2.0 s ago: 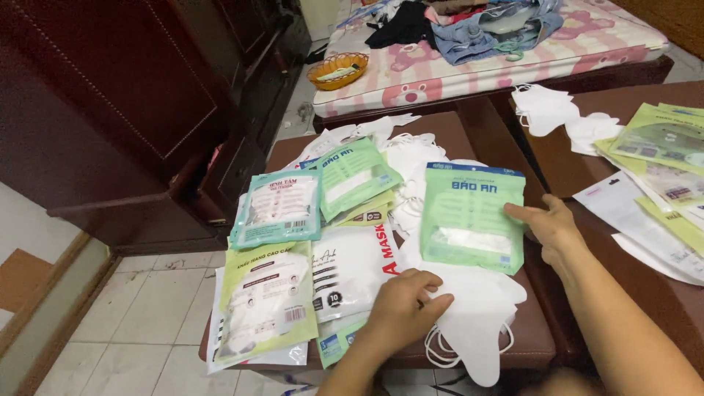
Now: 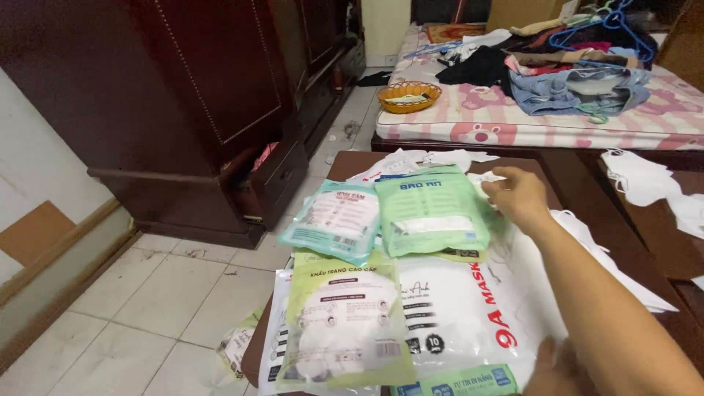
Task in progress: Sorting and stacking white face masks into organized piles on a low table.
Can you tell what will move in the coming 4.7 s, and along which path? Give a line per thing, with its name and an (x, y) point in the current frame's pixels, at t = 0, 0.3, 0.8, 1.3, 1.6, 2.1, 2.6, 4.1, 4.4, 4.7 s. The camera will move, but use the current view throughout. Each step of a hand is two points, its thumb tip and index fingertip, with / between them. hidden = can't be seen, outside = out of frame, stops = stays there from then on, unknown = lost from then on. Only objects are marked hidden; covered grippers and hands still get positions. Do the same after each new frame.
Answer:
stack of white face masks: hidden hidden hidden hidden (612, 332) (627, 316) (589, 289) (596, 346) (600, 338) (598, 315)
white face mask: hidden hidden hidden hidden hidden hidden (587, 304) (616, 310) (625, 310) (606, 302)
left hand: (596, 377)/(591, 347) outside/(608, 371) (606, 377)/(592, 343) (576, 303)/(563, 291) (606, 300)/(616, 283) (582, 295)/(570, 275) (576, 280)/(559, 274) (596, 301)/(590, 298) (608, 304)/(596, 296) (615, 304)/(585, 269)
right hand: (484, 190)/(491, 176) (593, 231)/(593, 218) (621, 390)/(614, 358) (609, 356)/(607, 325) (607, 322)/(638, 282) (689, 302)/(678, 285) (580, 319)/(596, 286) (671, 310)/(642, 280) (644, 313)/(641, 301) (623, 307)/(617, 307)

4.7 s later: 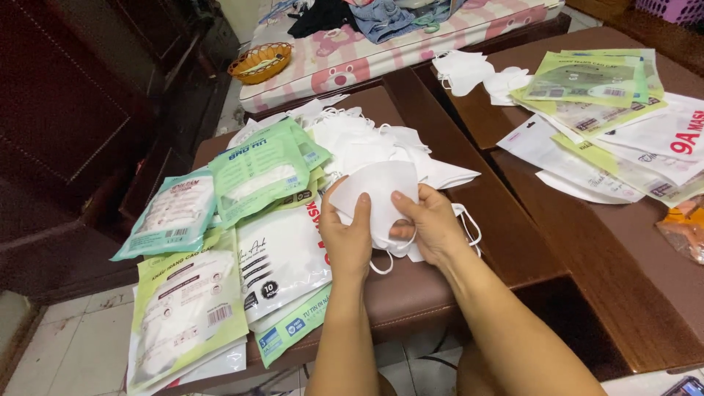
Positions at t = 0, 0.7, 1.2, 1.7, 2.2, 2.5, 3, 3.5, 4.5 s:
stack of white face masks: (374, 209) (363, 214) (364, 200) (360, 199) (332, 192) (329, 187) (331, 187) (360, 184) (392, 210)
white face mask: hidden (418, 219) (430, 161) (365, 188) hidden hidden hidden hidden hidden
white face mask: hidden hidden hidden hidden (390, 187) (384, 191) (408, 160) (392, 192) (393, 199)
left hand: (367, 196)/(345, 177) (343, 200)/(302, 171) (338, 203)/(309, 176) (336, 191)/(343, 174) (311, 205)/(287, 181) (311, 204)/(321, 187) (309, 199)/(310, 184) (361, 191)/(338, 171) (385, 206)/(379, 207)
right hand: (395, 194)/(400, 196) (421, 214)/(427, 190) (449, 163)/(451, 159) (386, 185)/(379, 181) (410, 181)/(416, 172) (404, 207)/(417, 182) (432, 171)/(434, 169) (409, 192)/(409, 184) (403, 182)/(414, 156)

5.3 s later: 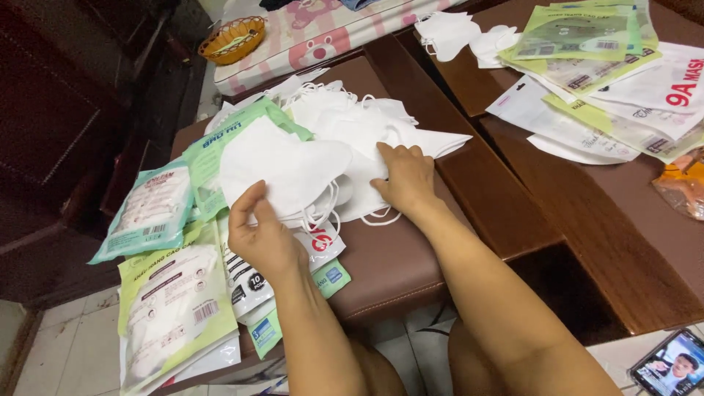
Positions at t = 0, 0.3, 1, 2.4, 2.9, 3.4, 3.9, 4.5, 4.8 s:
stack of white face masks: (280, 174) (276, 171) (329, 177) (318, 180) (305, 179) (300, 166) (305, 168) (369, 191) (350, 186)
white face mask: (365, 176) (369, 185) (332, 172) hidden hidden hidden hidden hidden hidden
white face mask: hidden hidden hidden (369, 145) (373, 174) (382, 223) (401, 159) (370, 188) hidden
white face mask: hidden hidden hidden hidden hidden (441, 139) (441, 139) (441, 139) (414, 142)
left hand: (269, 199)/(262, 182) (264, 200)/(258, 182) (311, 176)/(305, 169) (294, 181)/(293, 177) (275, 190)/(272, 178) (282, 182)/(275, 172) (288, 186)/(284, 176) (321, 175)/(337, 176) (323, 180)/(321, 176)
right hand: (377, 183)/(381, 150) (395, 171)/(394, 166) (386, 155)/(389, 152) (371, 176)/(376, 146) (389, 193)/(390, 187) (385, 199)/(395, 169) (429, 147)/(431, 142) (389, 167)/(396, 165) (428, 150)/(423, 130)

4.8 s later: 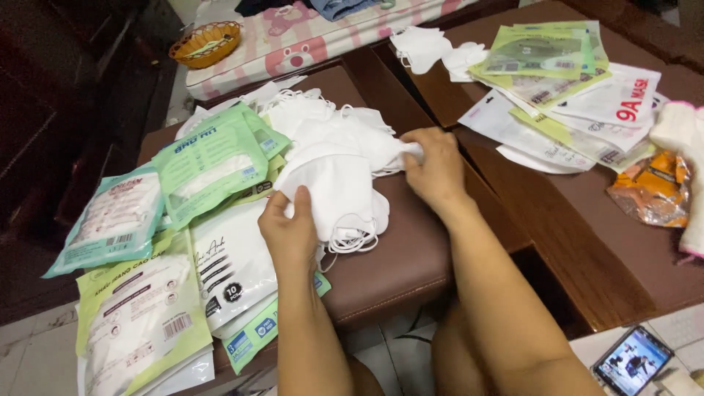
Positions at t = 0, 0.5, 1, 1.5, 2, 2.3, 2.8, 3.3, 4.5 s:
stack of white face masks: (330, 196) (322, 195) (354, 208) (346, 203) (345, 202) (344, 202) (345, 196) (349, 196) (268, 183)
white face mask: (394, 154) (418, 148) (387, 151) (388, 205) (386, 211) (391, 209) (411, 189) (357, 191) hidden
left hand: (304, 190)/(301, 185) (291, 193)/(288, 186) (325, 205)/(330, 190) (314, 198)/(315, 188) (318, 198)/(320, 184) (325, 199)/(330, 185) (321, 197)/(326, 184) (325, 190)/(314, 182) (242, 200)/(218, 190)
right hand: (406, 162)/(402, 143) (445, 131)/(443, 130) (426, 146)/(424, 138) (422, 191)/(406, 198) (396, 197)/(398, 173) (406, 189)/(407, 176) (416, 172)/(421, 166) (379, 165)/(382, 167) (420, 175)/(429, 161)

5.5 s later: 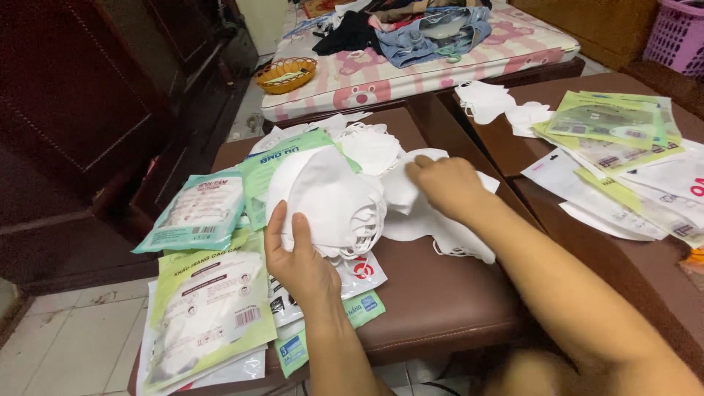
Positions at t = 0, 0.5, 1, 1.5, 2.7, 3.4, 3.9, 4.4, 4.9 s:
stack of white face masks: (324, 200) (365, 208) (380, 207) (425, 241) (433, 245) (436, 241) (427, 239) (422, 237) (438, 244)
white face mask: (405, 192) (439, 230) (451, 204) (480, 248) (429, 252) hidden hidden hidden hidden
white face mask: (462, 233) hidden hidden hidden (487, 222) (493, 206) (420, 219) hidden hidden
white face mask: hidden hidden hidden hidden hidden hidden (488, 222) (492, 223) (448, 231)
left hand: (299, 215)/(282, 204) (339, 215)/(322, 203) (360, 216)/(361, 203) (408, 235)/(425, 226) (409, 221)/(404, 225) (416, 213)/(420, 214) (413, 218)/(394, 206) (408, 217)/(392, 208) (410, 212)/(411, 212)
right hand: (438, 190)/(418, 177) (456, 236)/(457, 208) (464, 202)/(469, 190) (482, 231)/(478, 225) (496, 233)/(510, 212) (506, 195)/(514, 189) (496, 213)/(508, 197) (512, 212)/(517, 205) (472, 214)/(473, 211)

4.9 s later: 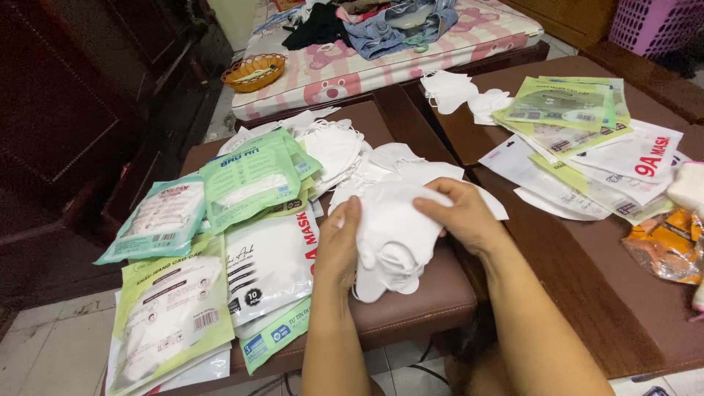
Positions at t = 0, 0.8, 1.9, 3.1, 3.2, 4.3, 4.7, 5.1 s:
stack of white face masks: (387, 233) (365, 226) (333, 217) (331, 217) (333, 218) (351, 222) stops
white face mask: (484, 200) (463, 176) (334, 211) hidden hidden hidden hidden hidden
white face mask: hidden hidden (395, 223) (407, 191) (422, 176) (351, 215) hidden hidden
white face mask: hidden hidden hidden hidden hidden (402, 223) (398, 228) (429, 174)
left hand: (356, 203)/(361, 203) (329, 216)/(332, 200) (310, 213)/(306, 194) (307, 212)/(308, 197) (311, 211)/(313, 197) (323, 205)/(320, 200) stops
right hand: (418, 202)/(420, 198) (486, 173)/(489, 168) (402, 225)/(412, 195) (439, 178)/(443, 172) (456, 166)/(461, 162) (401, 241)/(407, 221) (404, 228)/(408, 221) (448, 171)/(456, 161)

